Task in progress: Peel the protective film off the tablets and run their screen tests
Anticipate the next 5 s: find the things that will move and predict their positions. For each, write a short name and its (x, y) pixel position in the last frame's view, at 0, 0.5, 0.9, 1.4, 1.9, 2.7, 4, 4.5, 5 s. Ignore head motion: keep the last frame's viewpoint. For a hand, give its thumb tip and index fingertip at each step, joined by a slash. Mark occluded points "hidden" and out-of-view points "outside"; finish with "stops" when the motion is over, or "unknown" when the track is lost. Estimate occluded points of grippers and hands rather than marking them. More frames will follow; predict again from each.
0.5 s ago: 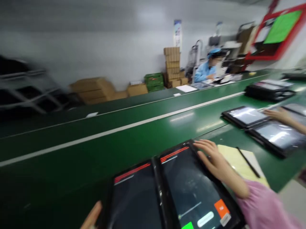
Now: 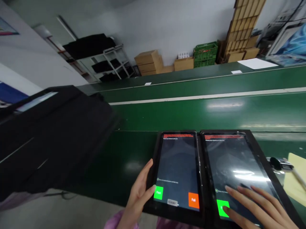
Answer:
black tablet: (178, 172) (178, 172) (178, 172) (178, 172) (178, 172) (178, 172) hidden outside hidden
left hand: (153, 182)/(150, 163) (154, 166)/(152, 148) (161, 150)/(167, 146) (165, 145)/(169, 139) (158, 145)/(163, 140) (187, 154)/(186, 140) unknown
right hand: outside/(225, 212) (226, 155)/(217, 148) (215, 150)/(211, 151) (213, 143)/(208, 142) (236, 136)/(225, 133) (248, 140)/(246, 126) unknown

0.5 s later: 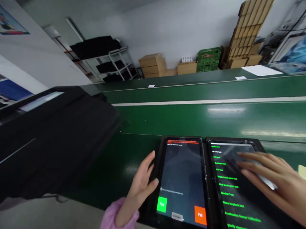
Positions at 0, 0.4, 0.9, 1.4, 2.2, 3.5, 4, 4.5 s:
black tablet: (182, 181) (182, 181) (182, 181) (182, 181) (182, 181) hidden outside hidden
left hand: (158, 173)/(155, 152) (165, 155)/(171, 151) (169, 150)/(173, 144) (162, 151)/(167, 145) (192, 161)/(191, 147) unknown
right hand: (236, 166)/(225, 157) (224, 160)/(218, 159) (220, 152)/(214, 149) (248, 146)/(234, 142) (258, 150)/(255, 134) unknown

